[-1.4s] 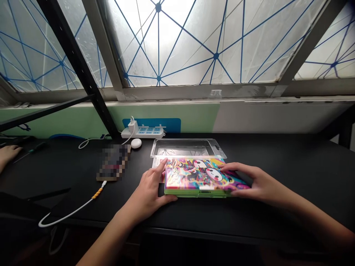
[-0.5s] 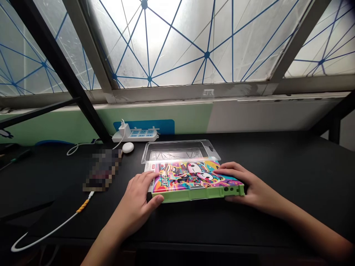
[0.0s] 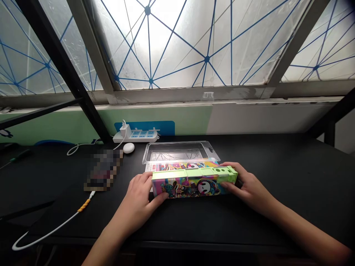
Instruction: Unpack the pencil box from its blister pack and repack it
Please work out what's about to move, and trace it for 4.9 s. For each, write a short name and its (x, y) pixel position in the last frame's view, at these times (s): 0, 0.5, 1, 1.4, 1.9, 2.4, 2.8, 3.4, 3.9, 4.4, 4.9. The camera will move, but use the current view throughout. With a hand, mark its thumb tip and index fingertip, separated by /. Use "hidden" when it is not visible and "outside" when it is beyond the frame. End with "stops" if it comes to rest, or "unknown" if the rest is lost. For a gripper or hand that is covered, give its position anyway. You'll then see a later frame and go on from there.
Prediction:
green cartoon pencil box: (194, 183) (191, 179) (191, 180) (188, 178) (188, 177) (188, 182) (191, 183) (192, 171) (177, 148) (177, 149) (180, 149)
printed cardboard backing card: (182, 166) (182, 166) (182, 166) (182, 166) (182, 166) (182, 166) (182, 166) (182, 166) (182, 166) (182, 166) (186, 171)
clear plastic blister tray: (180, 151) (180, 151) (180, 151) (180, 151) (180, 151) (180, 151) (180, 151) (180, 151) (180, 151) (180, 145) (185, 145)
left hand: (165, 191)/(162, 179) (162, 187)/(159, 170) (163, 193)/(160, 178) (161, 194)/(153, 162) (162, 192)/(157, 163) (160, 186)/(158, 167) (155, 181)/(157, 166) (165, 185)/(162, 159) (161, 154)/(154, 140) (160, 154)/(156, 145) (170, 156)/(171, 147)
right hand: (221, 181)/(220, 167) (216, 172)/(216, 175) (215, 169)/(214, 168) (184, 173)/(184, 170) (179, 168)/(183, 164) (211, 214)/(204, 198) (227, 198)/(217, 165) (222, 181)/(219, 155) (197, 153)/(196, 138) (200, 154)/(194, 149) (187, 200)/(176, 172)

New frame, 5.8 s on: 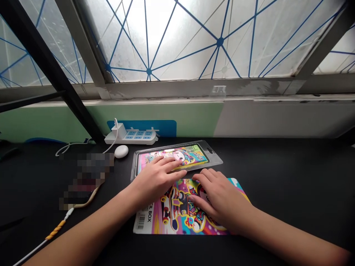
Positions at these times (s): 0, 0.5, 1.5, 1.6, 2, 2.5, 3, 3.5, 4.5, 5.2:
green cartoon pencil box: (173, 158) (174, 158) (165, 174) (165, 176) (167, 178) (166, 177) (181, 187) (186, 183) hidden hidden
printed cardboard backing card: (191, 206) (196, 227) (241, 193) (242, 187) (248, 185) (244, 186) (237, 196) (245, 186) (200, 180) (194, 182)
clear plastic blister tray: (176, 160) (177, 161) (171, 179) (172, 180) (174, 183) (171, 182) (188, 194) (185, 189) (149, 225) hidden
left hand: (178, 177)/(186, 174) (178, 177)/(179, 167) (173, 175)/(172, 165) (172, 177)/(173, 165) (173, 178)/(175, 167) (174, 178)/(175, 167) (171, 158)/(176, 153) (136, 144)/(156, 142) (137, 143)/(148, 142) (155, 161)/(156, 147)
right hand: (190, 195)/(193, 184) (194, 197)/(200, 193) (211, 168)/(214, 172) (213, 167)/(218, 172) (221, 168)/(229, 171) (217, 166)/(226, 172) (210, 171)/(219, 177) (220, 167)/(228, 170) (167, 164)/(173, 147) (214, 163)/(214, 167)

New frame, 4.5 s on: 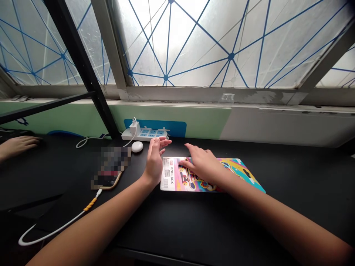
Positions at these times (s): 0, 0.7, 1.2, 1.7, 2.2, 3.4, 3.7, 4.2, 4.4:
printed cardboard backing card: (208, 175) (204, 176) (207, 176) (206, 176) (203, 171) (204, 180) (204, 185) (202, 185) (201, 184)
clear plastic blister tray: (183, 191) hidden hidden hidden hidden (201, 170) stops
left hand: (158, 138)/(166, 138) (170, 156)/(171, 144) (169, 154)/(170, 146) (169, 160)/(168, 147) (168, 148)/(170, 147) (190, 166)/(194, 164) (193, 181)/(195, 161) (186, 180)/(189, 160) (185, 180)/(190, 160)
right hand: (181, 158)/(185, 145) (222, 160)/(221, 164) (222, 160)/(224, 165) (221, 160)/(224, 166) (224, 156)/(227, 159) (227, 188)/(217, 173) (228, 190)/(209, 169) (216, 182)/(212, 163) (215, 184)/(211, 159)

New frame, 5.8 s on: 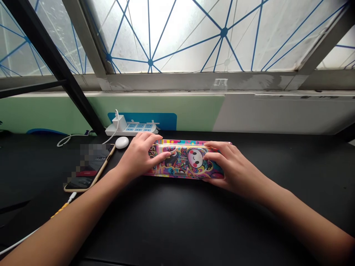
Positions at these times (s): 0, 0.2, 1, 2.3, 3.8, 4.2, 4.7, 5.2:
green cartoon pencil box: (184, 160) (184, 162) (186, 172) hidden (172, 164) (165, 160) stops
printed cardboard backing card: (184, 166) (184, 165) (190, 160) (217, 166) (226, 164) (229, 164) (223, 162) (233, 164)
clear plastic blister tray: (184, 160) (184, 160) (186, 173) (167, 171) (168, 166) (162, 163) (162, 161) (165, 160)
left hand: (169, 153)/(164, 140) (170, 158)/(164, 138) (171, 175)/(174, 164) (169, 154)/(166, 160) (165, 150)/(163, 159) (140, 148)/(132, 156) (173, 159)/(171, 144) unknown
right hand: (205, 173)/(202, 159) (204, 176)/(203, 148) (205, 171)/(197, 164) (198, 182)/(188, 161) (198, 185)/(187, 160) (204, 177)/(191, 158) (198, 177)/(187, 156) (211, 174)/(196, 158)

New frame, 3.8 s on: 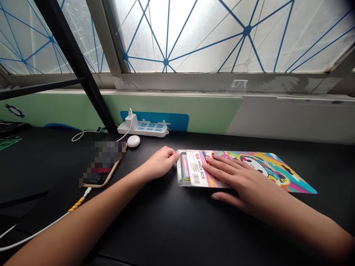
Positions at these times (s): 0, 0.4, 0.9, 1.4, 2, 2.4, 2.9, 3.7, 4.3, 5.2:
green cartoon pencil box: (186, 167) (178, 162) (179, 160) (179, 160) (179, 160) (175, 151) (190, 161) (195, 162) (195, 159) (188, 157)
printed cardboard backing card: (244, 171) (248, 171) (240, 168) (251, 171) (278, 160) (251, 177) (203, 199) (202, 202) (200, 196) (194, 192)
clear plastic blister tray: (181, 168) (175, 164) (176, 163) (178, 162) (181, 162) (177, 152) (195, 162) (199, 164) (199, 160) (190, 159)
left hand: (178, 152)/(175, 161) (153, 148)/(144, 155) (188, 162)/(185, 146) unknown
right hand: (214, 191)/(203, 163) (220, 183)/(206, 162) (213, 183)/(202, 160) (227, 180)/(211, 162) (258, 169)/(232, 160) (249, 191)/(218, 170) (167, 217)/(162, 194) (176, 213)/(168, 203) (174, 210)/(165, 198) (202, 156)/(205, 151)

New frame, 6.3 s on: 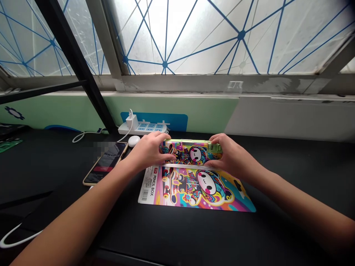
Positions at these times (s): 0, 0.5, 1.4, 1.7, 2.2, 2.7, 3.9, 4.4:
green cartoon pencil box: (189, 152) (194, 148) (201, 197) (201, 194) (200, 193) (205, 192) (207, 194) (197, 196)
left hand: (174, 157)/(171, 142) (177, 151)/(174, 146) (165, 210)/(169, 199) (167, 215)/(165, 187) (164, 211)/(156, 166) (163, 213)/(147, 162) (161, 200)/(164, 190) (158, 194)/(161, 186)
right hand: (206, 162)/(211, 145) (214, 155)/(215, 147) (255, 222)/(237, 214) (238, 213)/(236, 193) (197, 209)/(194, 187) (222, 159)/(218, 150) (237, 195)/(237, 181) (201, 186)/(200, 179)

